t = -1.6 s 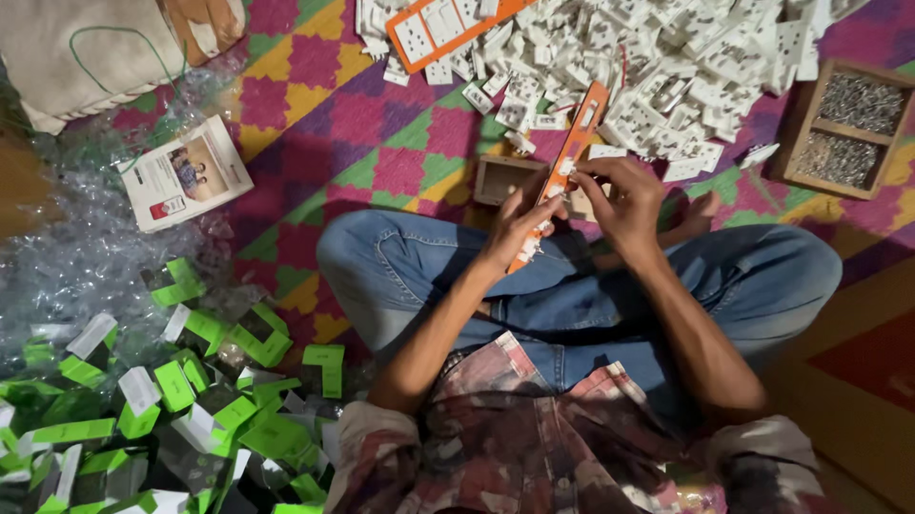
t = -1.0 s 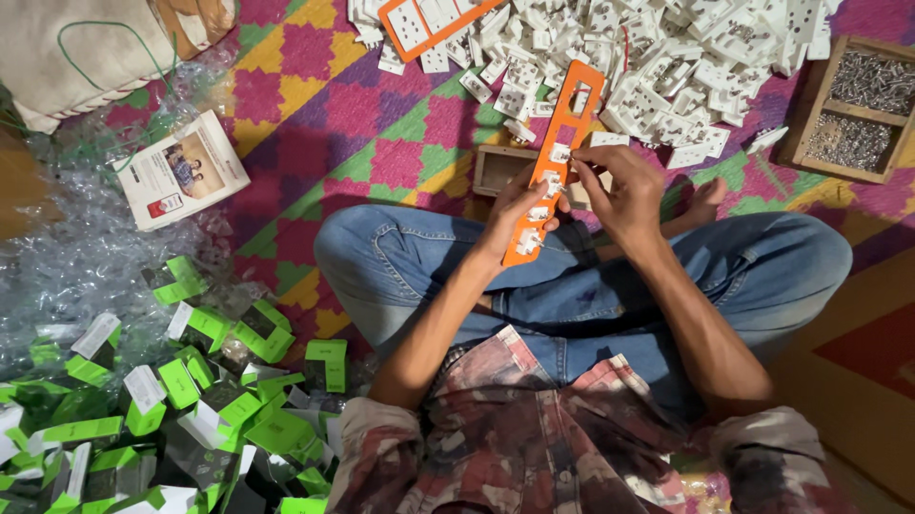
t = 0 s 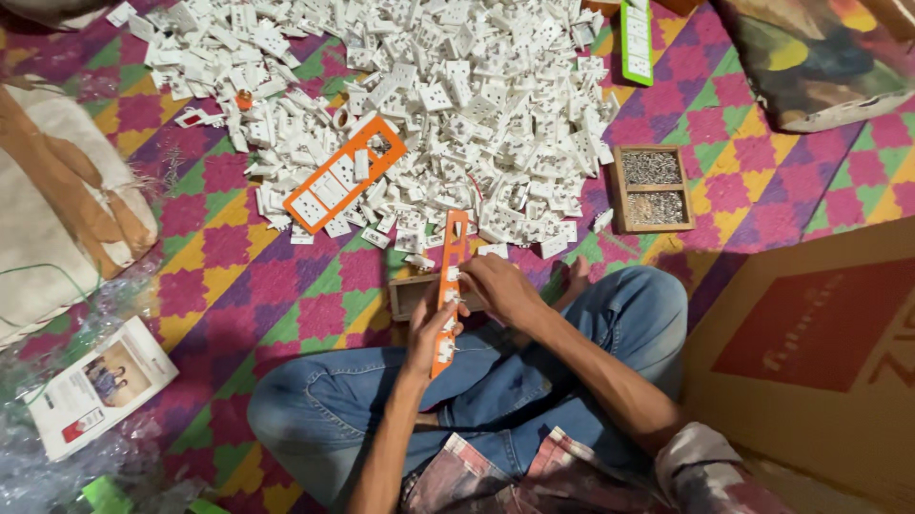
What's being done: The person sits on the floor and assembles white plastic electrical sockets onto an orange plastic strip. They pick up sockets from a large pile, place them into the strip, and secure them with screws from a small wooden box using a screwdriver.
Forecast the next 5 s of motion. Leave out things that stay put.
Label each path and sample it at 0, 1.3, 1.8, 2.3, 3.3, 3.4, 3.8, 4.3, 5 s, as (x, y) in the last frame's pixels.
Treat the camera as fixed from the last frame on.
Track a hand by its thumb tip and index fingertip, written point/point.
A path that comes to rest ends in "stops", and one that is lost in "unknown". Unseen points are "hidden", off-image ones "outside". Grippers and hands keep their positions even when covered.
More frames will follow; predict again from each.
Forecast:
orange plastic strip with white sockets: (449, 293) (465, 275) (474, 283) (482, 282) (473, 276) stops
left hand: (450, 302)/(452, 278) (472, 297)/(461, 261) (482, 301)/(463, 266) (493, 314)/(471, 270) (486, 307)/(464, 266) stops
right hand: (463, 280)/(463, 269) (479, 269)/(480, 255) (484, 263)/(482, 263) (486, 257)/(479, 268) (483, 282)/(485, 256) stops

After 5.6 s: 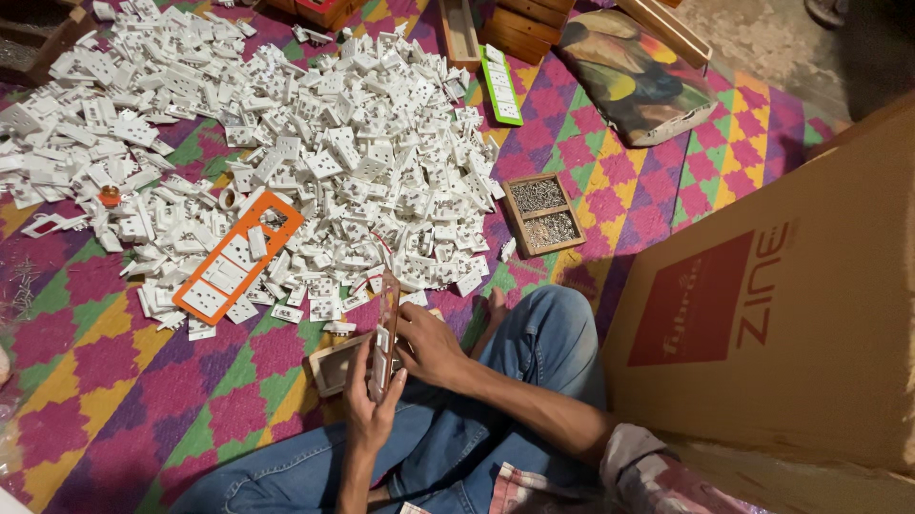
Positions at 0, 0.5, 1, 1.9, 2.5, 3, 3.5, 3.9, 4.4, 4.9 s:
orange plastic strip with white sockets: (385, 343) (384, 343) (377, 351) (379, 354) (386, 351) (365, 348) (368, 342) (379, 345) (369, 349) (377, 347)
left hand: (404, 372)/(373, 336) (403, 372)/(372, 334) (390, 369)/(366, 338) (393, 371)/(367, 340) (392, 391)/(363, 347) (382, 382)/(353, 344) (382, 373)/(352, 343) (389, 383)/(362, 342) (380, 373)/(349, 348) (387, 378)/(356, 344)
right hand: (396, 346)/(386, 324) (397, 348)/(384, 324) (389, 344)/(385, 324) (390, 342)/(389, 334) (401, 329)/(400, 345) (378, 347)/(378, 333) (377, 342)/(379, 329) (385, 331)/(383, 339) (376, 347)/(377, 331) (385, 332)/(385, 340)

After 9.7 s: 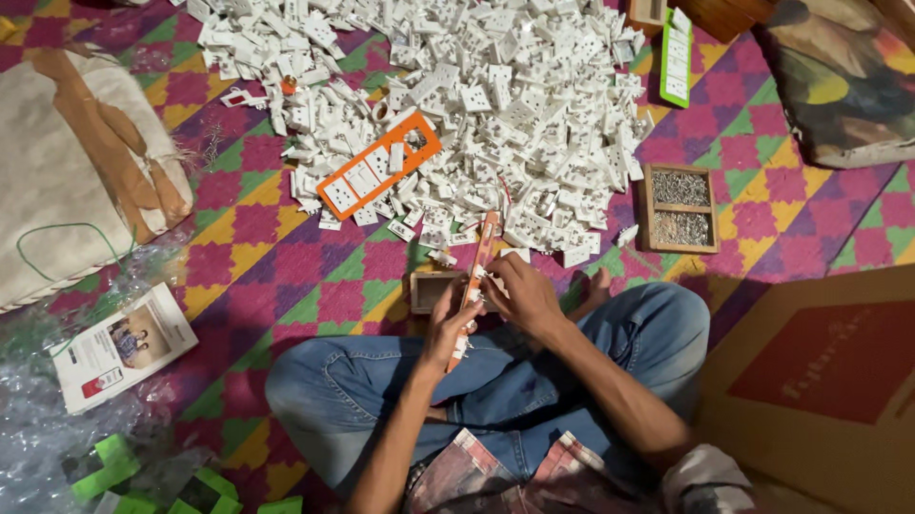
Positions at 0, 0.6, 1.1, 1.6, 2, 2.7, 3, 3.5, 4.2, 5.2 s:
left hand: (476, 302)/(474, 276) (485, 309)/(476, 280) (484, 309)/(471, 278) (477, 307)/(476, 284) (487, 315)/(474, 283) (479, 323)/(450, 273) (471, 324)/(446, 272) (467, 319)/(448, 271) (469, 315)/(462, 276) (471, 318)/(460, 277)
right hand: (485, 283)/(490, 270) (488, 281)/(489, 281) (490, 278)/(489, 286) (485, 286)/(492, 273) (492, 288)/(492, 287) (558, 254)/(520, 260) (523, 275)/(533, 256) (491, 301)/(487, 280) (675, 193)/(670, 196) (663, 213)/(658, 213)

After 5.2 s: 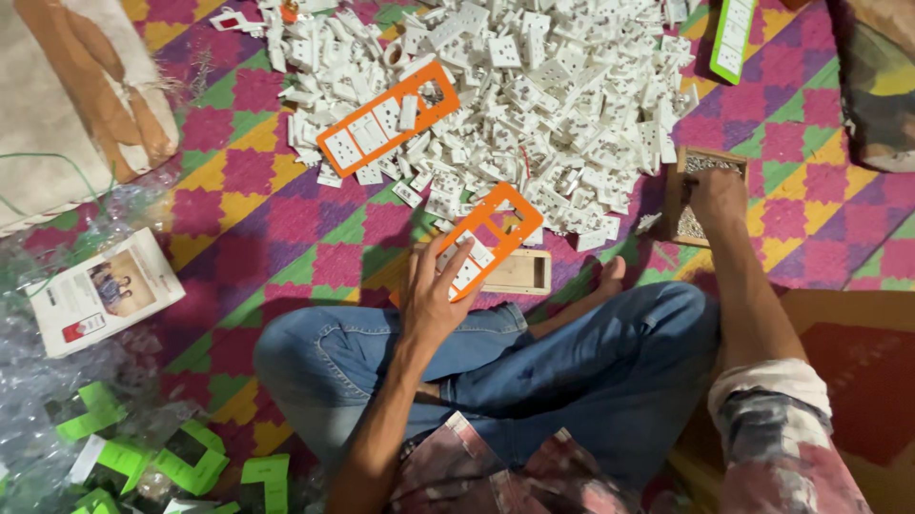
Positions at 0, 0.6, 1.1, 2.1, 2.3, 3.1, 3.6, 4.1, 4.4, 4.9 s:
small metal screw: hidden hidden hidden (530, 246) (523, 251) (496, 268) (497, 262) (507, 244) hidden hidden
left hand: (476, 284)/(469, 241) (478, 288)/(473, 243) (479, 286)/(473, 245) (475, 274)/(473, 237) (469, 277)/(470, 237) (473, 287)/(486, 247) (479, 280)/(491, 244) (498, 286)/(504, 252) stops
right hand: (693, 184)/(688, 182) (704, 181)/(709, 169) (729, 152)/(729, 140) (538, 249)/(539, 243) (528, 259)/(525, 256) (505, 272)/(504, 265) (505, 261)/(512, 260) (515, 250)/(507, 253) (515, 248)/(513, 261) (518, 246)/(514, 258)

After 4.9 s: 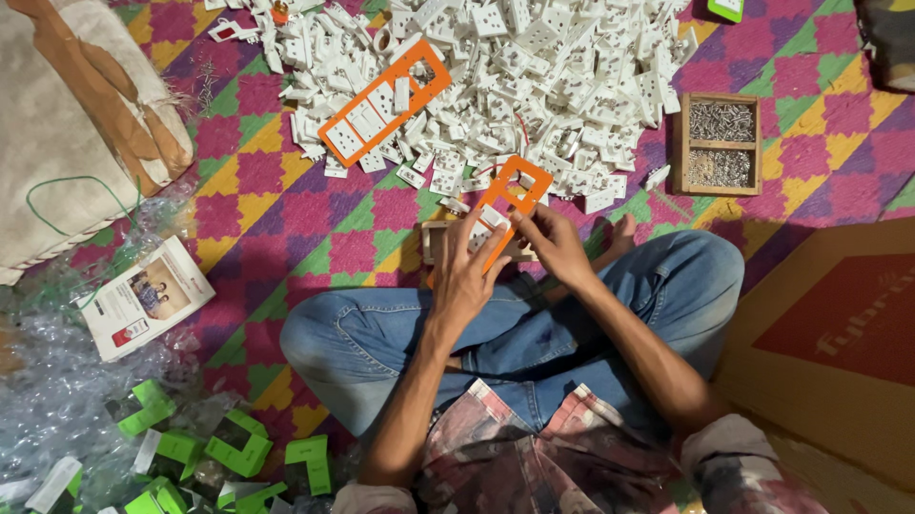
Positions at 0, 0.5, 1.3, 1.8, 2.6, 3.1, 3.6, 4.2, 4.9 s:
orange plastic strip with white sockets: (489, 224) (452, 216) (437, 226) (441, 227) (444, 228) (461, 234) (476, 239) (482, 227) (476, 236)
left hand: (507, 259)/(504, 224) (459, 234)/(443, 207) (426, 237)/(424, 214) (431, 236)/(428, 213) (439, 238)/(435, 213) (459, 242)/(451, 220) (474, 249)/(465, 226) (484, 245)/(474, 217) (482, 252)/(472, 223)
right hand: (519, 216)/(518, 229) (696, 113)/(693, 127) (692, 170)/(709, 160) (676, 168)/(682, 164) (755, 114)/(751, 95) (518, 220)/(517, 214) (509, 239)/(514, 233) (495, 220)/(493, 217) (492, 224)/(489, 221)

